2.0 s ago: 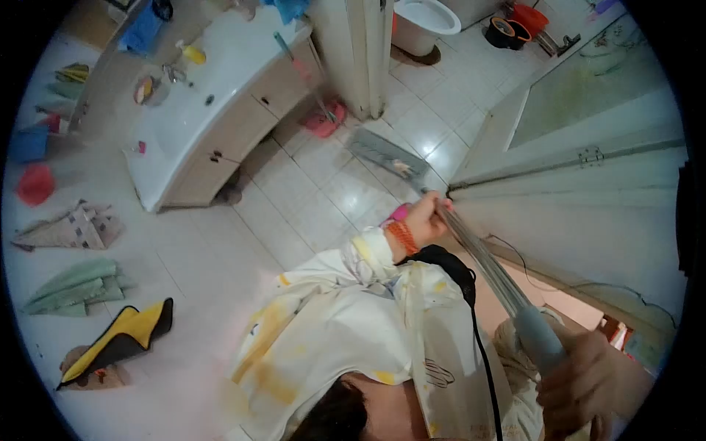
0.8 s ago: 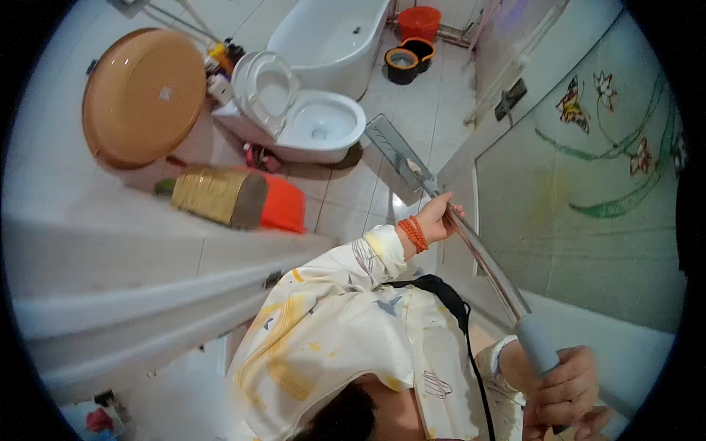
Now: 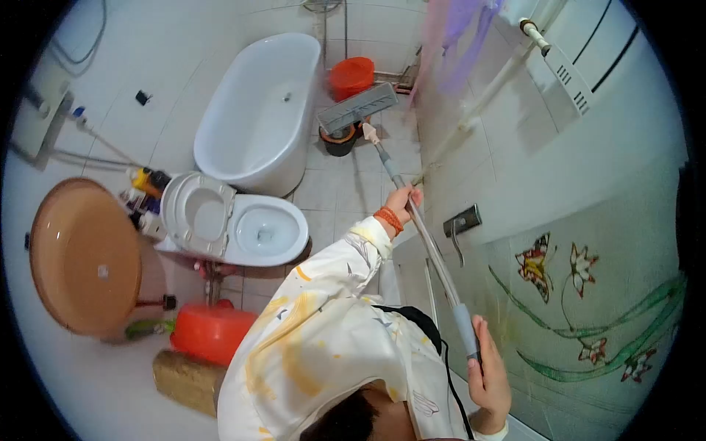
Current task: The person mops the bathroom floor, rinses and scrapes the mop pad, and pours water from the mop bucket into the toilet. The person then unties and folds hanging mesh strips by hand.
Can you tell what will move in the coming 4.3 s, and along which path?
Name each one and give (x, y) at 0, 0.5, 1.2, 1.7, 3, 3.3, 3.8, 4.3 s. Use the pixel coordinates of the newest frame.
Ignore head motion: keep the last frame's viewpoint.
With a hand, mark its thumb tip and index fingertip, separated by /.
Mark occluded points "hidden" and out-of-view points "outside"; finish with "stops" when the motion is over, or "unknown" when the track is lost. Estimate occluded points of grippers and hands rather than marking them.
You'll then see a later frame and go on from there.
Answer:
flat mop with metal handle: (404, 193) (372, 135) (366, 144) (337, 127) (300, 55) (300, 34) (291, 24) (317, 22)
left hand: (408, 186)/(409, 190) (386, 155)/(382, 160) (383, 175)/(386, 178) (349, 145)/(347, 126) (241, 50)/(248, 55) (244, 30)/(252, 34) (241, 17)/(240, 20) outside/(292, 2)
right hand: (473, 361)/(473, 338) (394, 263)/(407, 257) (403, 276)/(419, 265) (316, 153)/(329, 119) outside outside (343, 0)/(346, 7) outside

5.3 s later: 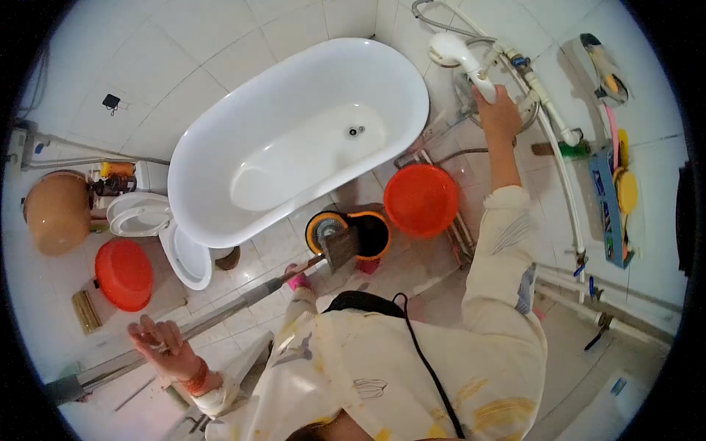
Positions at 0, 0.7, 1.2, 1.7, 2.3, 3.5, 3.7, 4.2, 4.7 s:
flat mop with metal handle: (257, 294) (190, 318) (213, 369) (213, 386) hidden (210, 362) (210, 363) (213, 359) (216, 361)
white handheld shower head: (460, 58) (367, 316) (339, 317) (332, 311) (330, 312) (341, 309) (344, 308) stops
left hand: (131, 342)/(144, 333) (115, 299)/(131, 307) (138, 355)/(156, 356) (149, 374)/(164, 373) unknown
right hand: (478, 91)/(493, 94) (349, 336)/(360, 338) (321, 341)/(332, 337) (318, 337)/(330, 333) (316, 337)/(328, 332) (324, 333)/(337, 331) (327, 332)/(340, 331) stops

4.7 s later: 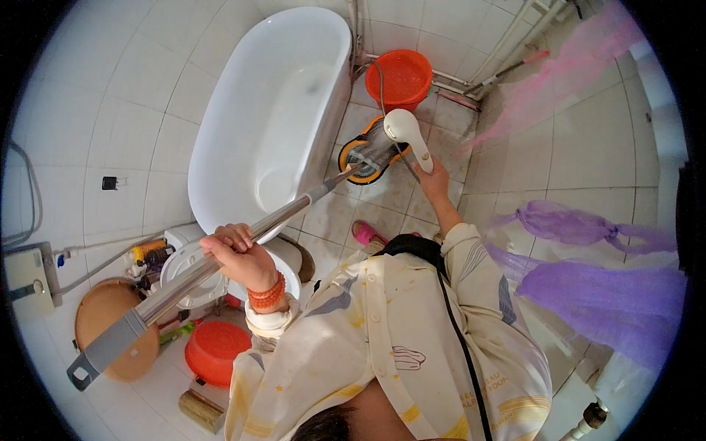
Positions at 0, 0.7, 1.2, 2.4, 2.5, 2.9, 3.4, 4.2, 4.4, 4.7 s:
flat mop with metal handle: (309, 197) (296, 181) (295, 198) stops
white handheld shower head: (407, 133) (414, 132) (409, 130) (395, 160) (393, 162) (393, 160) (404, 149) (403, 132) (405, 129) (400, 135)
left hand: (200, 241)/(230, 250) (154, 224)/(188, 230) (160, 255)/(190, 262) (164, 250)/(192, 259) (164, 251)/(192, 259) (165, 252)/(190, 255) (164, 254)/(188, 256) (162, 253)/(188, 256) (165, 252)/(186, 251) (163, 250)/(190, 257)
right hand: (416, 163)/(422, 158) (420, 164)/(429, 158) (414, 167)/(421, 156) (414, 194)/(415, 182) (413, 195)/(413, 182) (412, 194)/(414, 182) (418, 185)/(423, 172) (420, 166)/(423, 154) (421, 164)/(424, 149) (419, 170)/(421, 153)

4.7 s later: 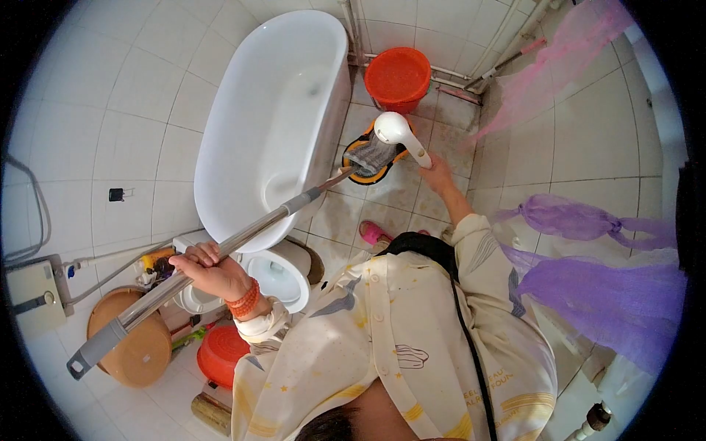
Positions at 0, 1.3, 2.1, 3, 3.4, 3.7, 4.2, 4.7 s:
white handheld shower head: (399, 135) (398, 146) (411, 126) (408, 131) (401, 146) (400, 154) (413, 145) (399, 143)
right hand: (420, 169)/(422, 152) (416, 179)/(419, 164) (419, 165)/(425, 152) (421, 165)/(427, 151) (418, 179)/(420, 164) (418, 185)/(420, 172) (427, 179)/(432, 166) (417, 178)/(418, 164)

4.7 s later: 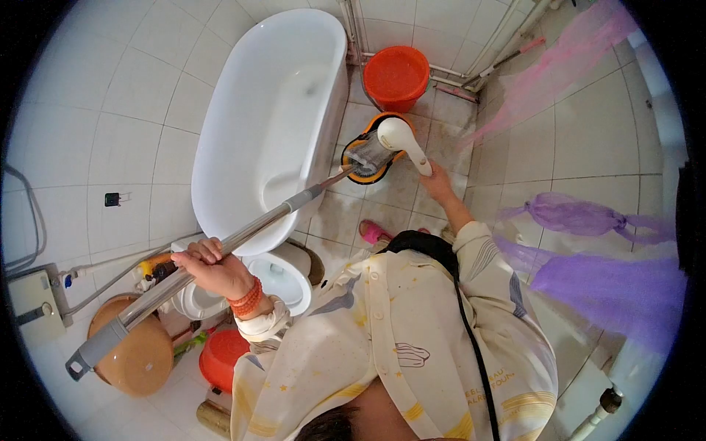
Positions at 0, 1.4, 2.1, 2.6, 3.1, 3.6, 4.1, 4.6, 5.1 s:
flat mop with metal handle: (293, 203) (271, 159) (315, 114) (326, 111) (324, 93) (309, 119) (334, 251) (342, 243) (348, 245)
white handheld shower head: (403, 141) (370, 49) outside outside hidden hidden hidden hidden hidden
beige comb-like mop scraper: (335, 178) (335, 178) (335, 178) (335, 178) (335, 178) (335, 178) (335, 178) (335, 178) (349, 188)
left hand: (171, 257)/(197, 262) (151, 224)/(178, 232) (182, 196)/(216, 198) (195, 181)/(229, 184) (197, 125)/(235, 133) (191, 201)/(228, 201) (317, 315)/(325, 311) (345, 252)/(335, 259) (350, 255)/(338, 259)
right hand: (421, 176)/(421, 162) (402, 67)/(404, 52) outside outside outside (341, 161)/(352, 180) (332, 221)/(334, 227) (337, 233)/(342, 240) (349, 218)/(356, 214)

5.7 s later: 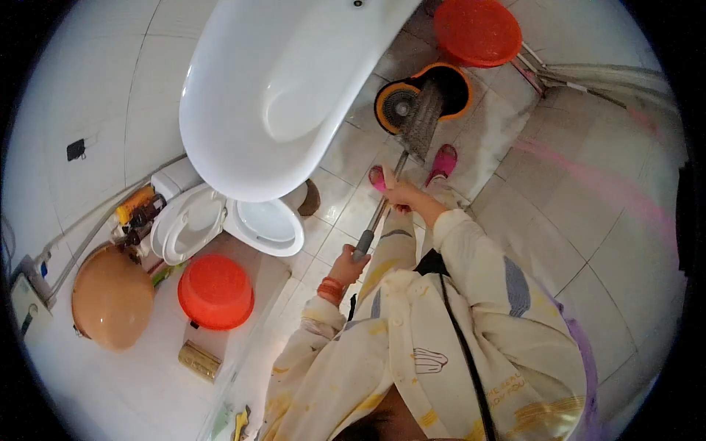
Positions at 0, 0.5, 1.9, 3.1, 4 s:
flat mop with metal handle: (368, 234) (369, 212) (393, 163) (389, 164) (378, 171)
beige comb-like mop scraper: (389, 179) (449, 156) (430, 121) (425, 112) (435, 116)
left hand: (370, 256)/(356, 253) (357, 241)/(351, 247) (371, 228)/(358, 222) (358, 234)/(345, 225) (340, 249)/(329, 246)
right hand: (387, 196)/(394, 200) (466, 170)/(469, 169) (451, 129)/(452, 128) (446, 117)/(445, 113) (452, 121)/(452, 118)

